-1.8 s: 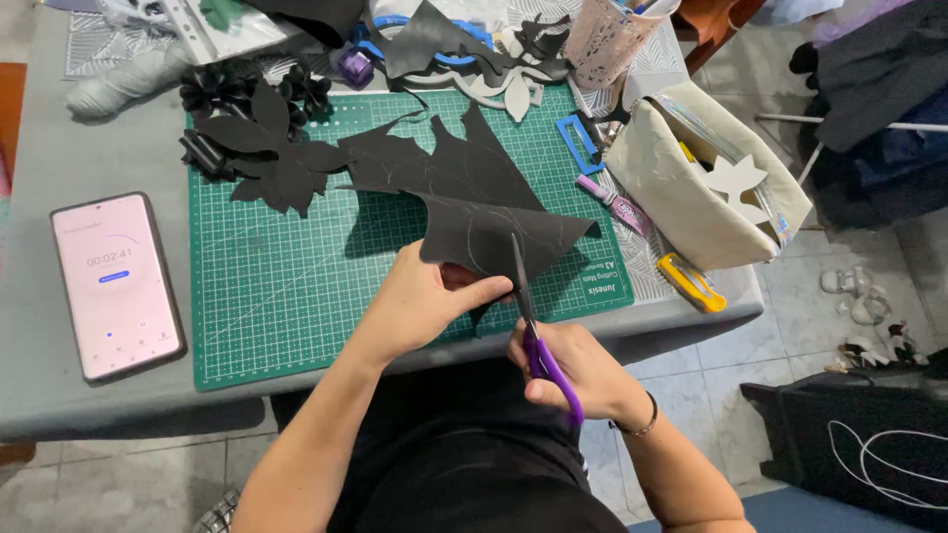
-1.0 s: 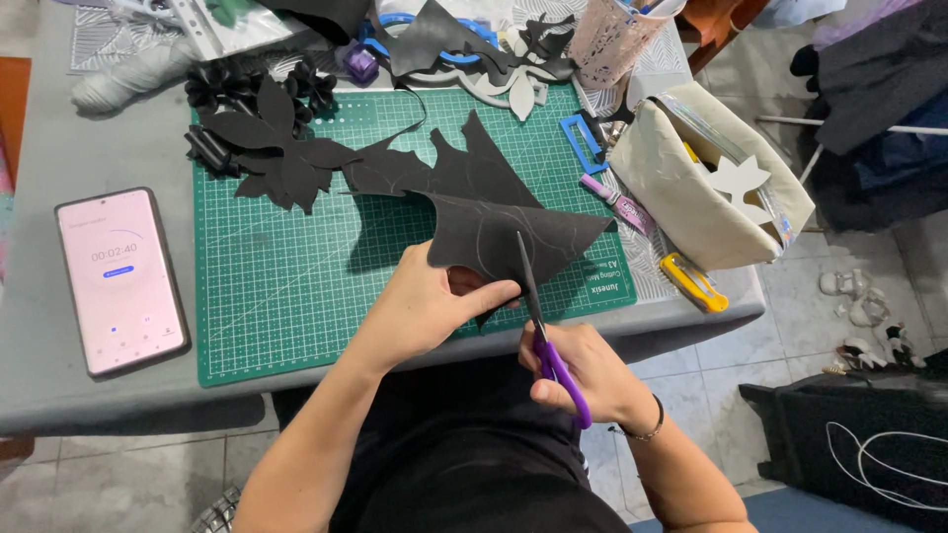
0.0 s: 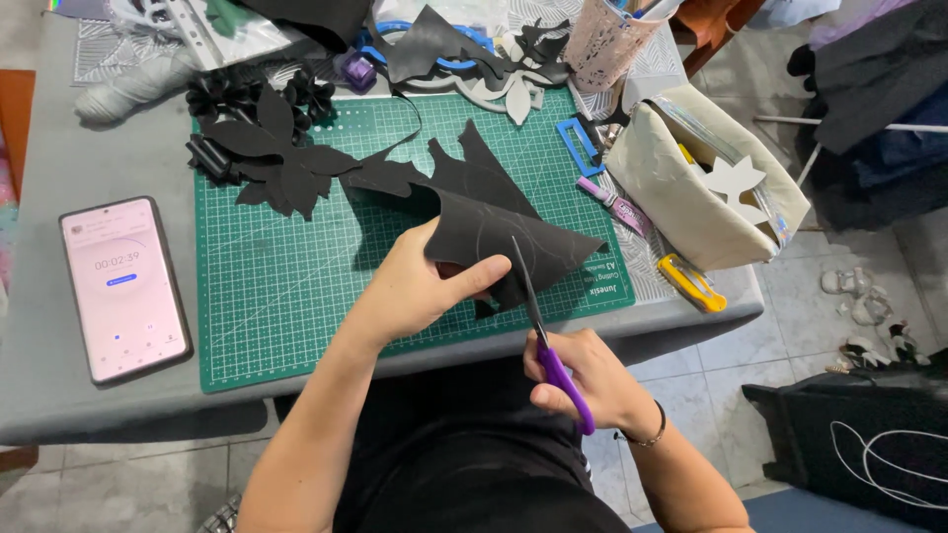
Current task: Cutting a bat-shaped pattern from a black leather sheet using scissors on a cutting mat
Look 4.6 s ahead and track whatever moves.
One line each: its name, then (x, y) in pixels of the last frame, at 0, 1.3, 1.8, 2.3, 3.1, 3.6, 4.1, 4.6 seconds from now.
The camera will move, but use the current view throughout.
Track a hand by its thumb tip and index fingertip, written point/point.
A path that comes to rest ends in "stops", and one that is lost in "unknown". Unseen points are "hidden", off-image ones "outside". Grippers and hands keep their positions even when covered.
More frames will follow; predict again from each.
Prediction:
purple-handled scissors: (544, 342) (560, 345) (563, 347) stops
black leather sheet with traced outlines: (480, 219) (511, 243) (515, 250) (512, 255) (517, 256) (518, 262) (508, 261) (508, 256)
left hand: (502, 270)/(496, 251) (530, 295)/(503, 275) (532, 305)/(506, 278) (523, 305)/(502, 266) (522, 320)/(506, 279) (519, 328)/(502, 276) (506, 310)/(511, 249) (512, 320)/(509, 259)
right hand: (528, 396)/(546, 383) (556, 400)/(538, 387) (565, 403)/(542, 386) (561, 407)/(549, 395) (568, 411)/(568, 398) (577, 412)/(568, 396) (578, 412)/(578, 402) (575, 410)/(574, 400)

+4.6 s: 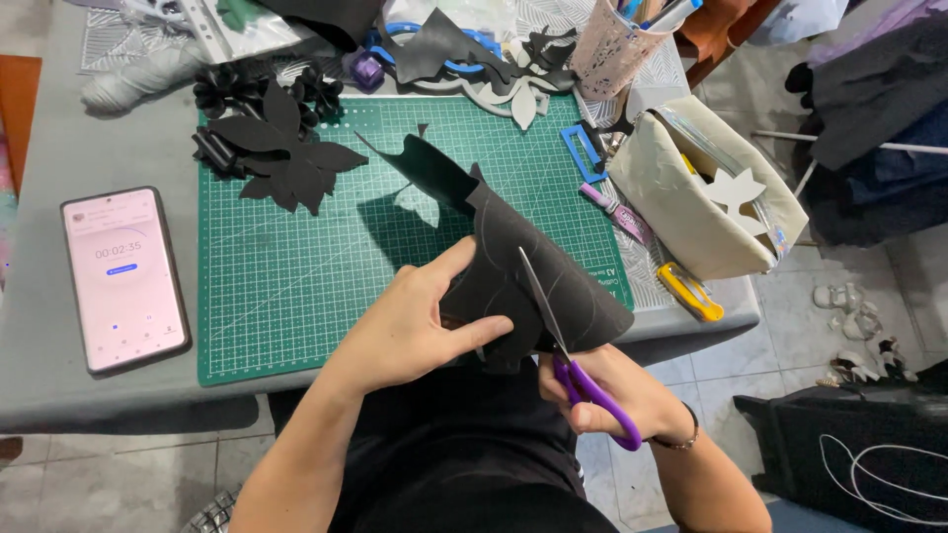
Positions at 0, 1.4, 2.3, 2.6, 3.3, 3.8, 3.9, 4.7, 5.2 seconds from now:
purple-handled scissors: (566, 357) (556, 362) (569, 348) (569, 346) (579, 351) (582, 343) (581, 341) (593, 337) (594, 335)
black leather sheet with traced outlines: (511, 259) (505, 268) (521, 271) (523, 268) (532, 272) stops
left hand: (513, 322)/(512, 262) (489, 314)/(499, 264) (508, 326)/(512, 246) (510, 328)/(513, 254) (513, 336)/(519, 269) (505, 326)/(510, 268) (505, 328)/(507, 283) (515, 326)/(528, 260) (515, 328)/(507, 283)
right hand: (575, 415)/(572, 405) (577, 420)/(566, 415) (595, 408)/(593, 399) (592, 411)/(591, 393) (601, 418)/(616, 389) (612, 413)/(616, 381) (614, 411)/(613, 380) (626, 409)/(632, 368) (622, 405)/(633, 368)

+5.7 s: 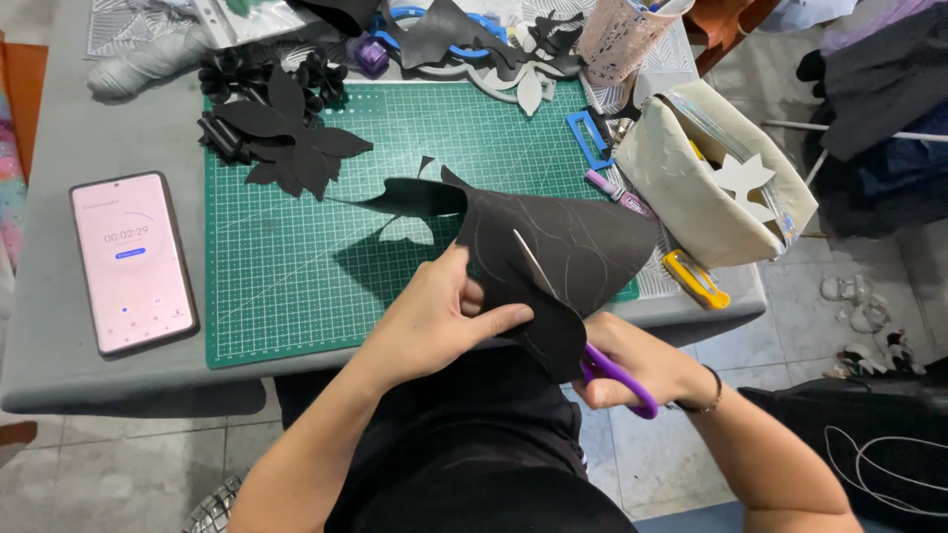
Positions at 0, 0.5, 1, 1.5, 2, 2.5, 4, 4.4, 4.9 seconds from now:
purple-handled scissors: (581, 341) (577, 354) (575, 359) (570, 352) (548, 349) stops
black leather sheet with traced outlines: (533, 249) (534, 253) (532, 257) (528, 256) (498, 252) (491, 243) stops
left hand: (524, 316)/(504, 271) (535, 328)/(502, 282) (519, 336)/(496, 291) (509, 268)/(487, 215) (505, 291)/(467, 235) (497, 291)/(474, 228) (496, 302)/(487, 278) (493, 311)/(457, 252) (496, 314)/(478, 296)
right hand: (585, 403)/(591, 390) (567, 407)/(575, 394) (560, 411)/(575, 399) (551, 401)/(565, 397) (512, 398)/(522, 394) (506, 402)/(515, 395) (513, 392)/(524, 404) (521, 400)/(539, 422) (529, 402)/(547, 415)

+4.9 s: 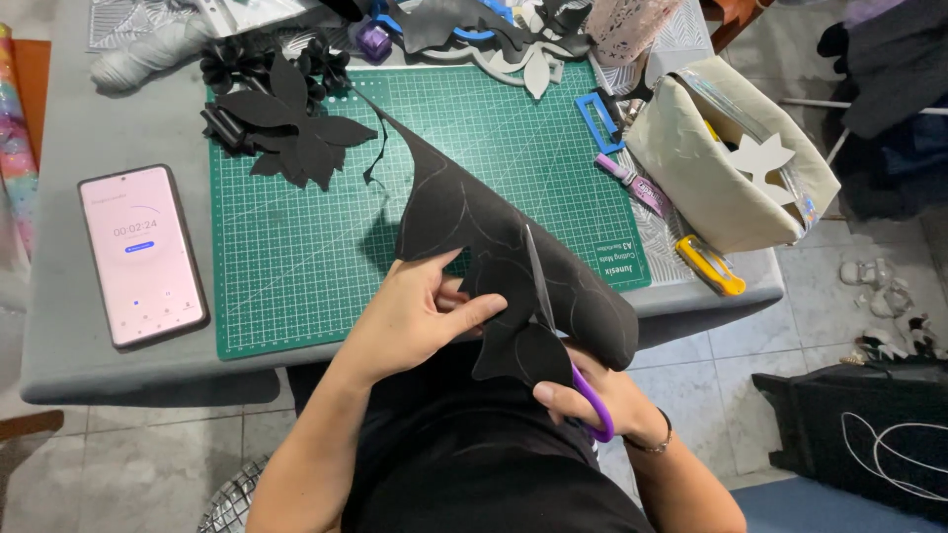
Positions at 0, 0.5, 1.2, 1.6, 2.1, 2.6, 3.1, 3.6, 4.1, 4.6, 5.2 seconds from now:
purple-handled scissors: (555, 341) (532, 362) (513, 333) (526, 337) (523, 330) (527, 331) (533, 324) (543, 325) (544, 319) (550, 317) (547, 307)
black leather sheet with traced outlines: (496, 237) (495, 236) (482, 238) (486, 239) (478, 228) (482, 227) (495, 225) (499, 217) (507, 219) (508, 214) (505, 198)
left hand: (503, 303)/(485, 284) (474, 292)/(470, 227) (472, 312)/(475, 242) (471, 312)/(487, 230) (462, 295)/(456, 296) (460, 293)/(454, 296) (468, 299)/(464, 292) (471, 301)/(468, 286) (477, 307)/(478, 282) (487, 302)/(491, 268) (489, 292)/(501, 210)
right hand: (538, 390)/(557, 403) (550, 420)/(525, 424) (521, 387)/(516, 409) (529, 391)/(546, 412) (531, 395)/(524, 381) (534, 398)/(540, 380) (542, 396)/(546, 373) (557, 397)/(562, 370) (559, 394)/(569, 360) (562, 392)/(573, 357) (553, 383)/(560, 353)

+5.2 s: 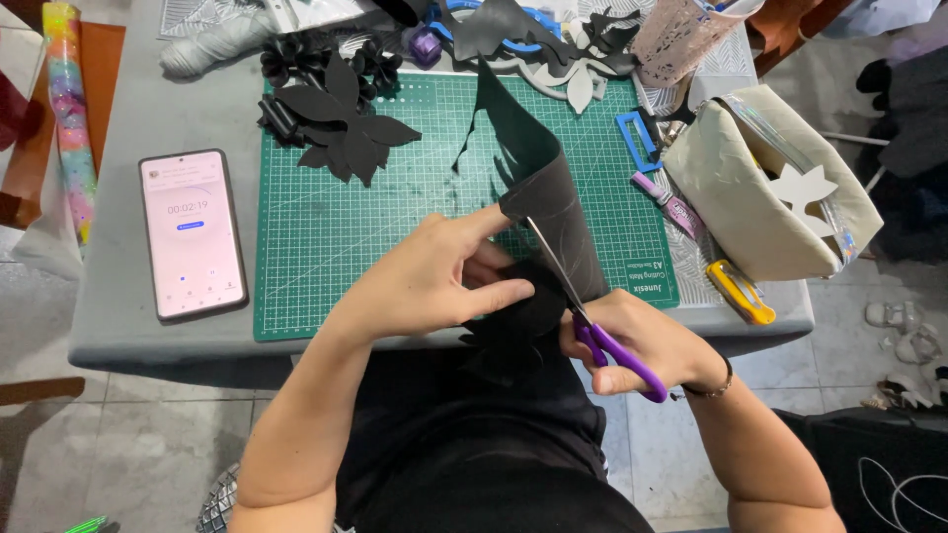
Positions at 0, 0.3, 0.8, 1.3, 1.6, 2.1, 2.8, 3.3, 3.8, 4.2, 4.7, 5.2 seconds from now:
purple-handled scissors: (582, 315) (583, 315) (584, 315) (585, 315) (588, 315) (589, 312) (588, 313) (584, 312) (586, 314) (581, 310) (543, 327) (536, 340)
black leather sheet with traced outlines: (552, 204) (557, 204) (566, 202) (569, 203) (571, 202) (574, 199) (571, 201) (573, 204) (570, 205) (566, 207) (565, 261) (559, 261)
left hand: (529, 295)/(547, 216) (530, 294)/(554, 215) (535, 286)/(562, 211) (533, 282)/(564, 215) (539, 283)/(569, 212) (544, 278)/(572, 197) (543, 270)/(566, 193) (548, 281)/(574, 204) (545, 283)/(570, 213) (547, 276)/(559, 197) (512, 284)/(505, 280) (510, 297)/(506, 298)
right hand: (585, 390)/(590, 362) (585, 389)/(592, 361) (588, 393)/(589, 361) (594, 394)/(590, 360) (595, 394)/(594, 361) (598, 390)/(595, 360) (619, 392)/(577, 362) (603, 392)/(582, 355) (596, 394)/(591, 356) (586, 383)/(587, 355) (538, 373)/(540, 370) (522, 379)/(494, 370)

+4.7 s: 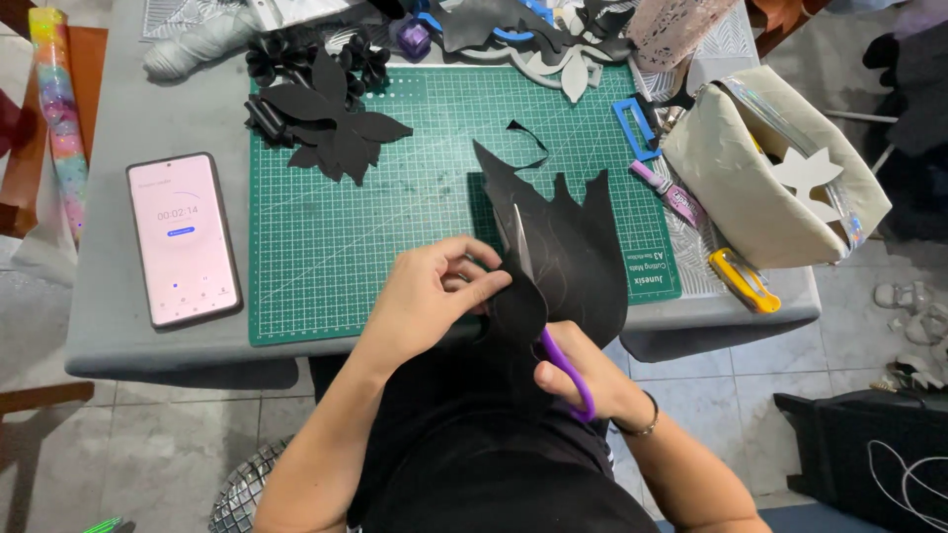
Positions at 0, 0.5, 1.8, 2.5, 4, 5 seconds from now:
purple-handled scissors: (542, 323) (536, 336) (533, 318) (527, 263) (622, 155) (567, 329)
black leather sheet with traced outlines: (563, 255) (557, 254) (537, 250) (513, 243) (524, 244) (524, 244)
bat-shaped black leather cutout: (512, 323) (511, 330) (458, 286) (437, 284) hidden (508, 196)
left hand: (509, 280)/(502, 275) (508, 293)/(503, 294) (464, 250)/(464, 246) (454, 244)/(451, 259) (528, 244)/(506, 249) (534, 226)/(530, 233)
right hand: (537, 370)/(541, 366) (521, 377)/(494, 367) (523, 372)/(545, 371) (533, 305)/(562, 302) (567, 190)/(591, 197) (549, 386)/(544, 360)

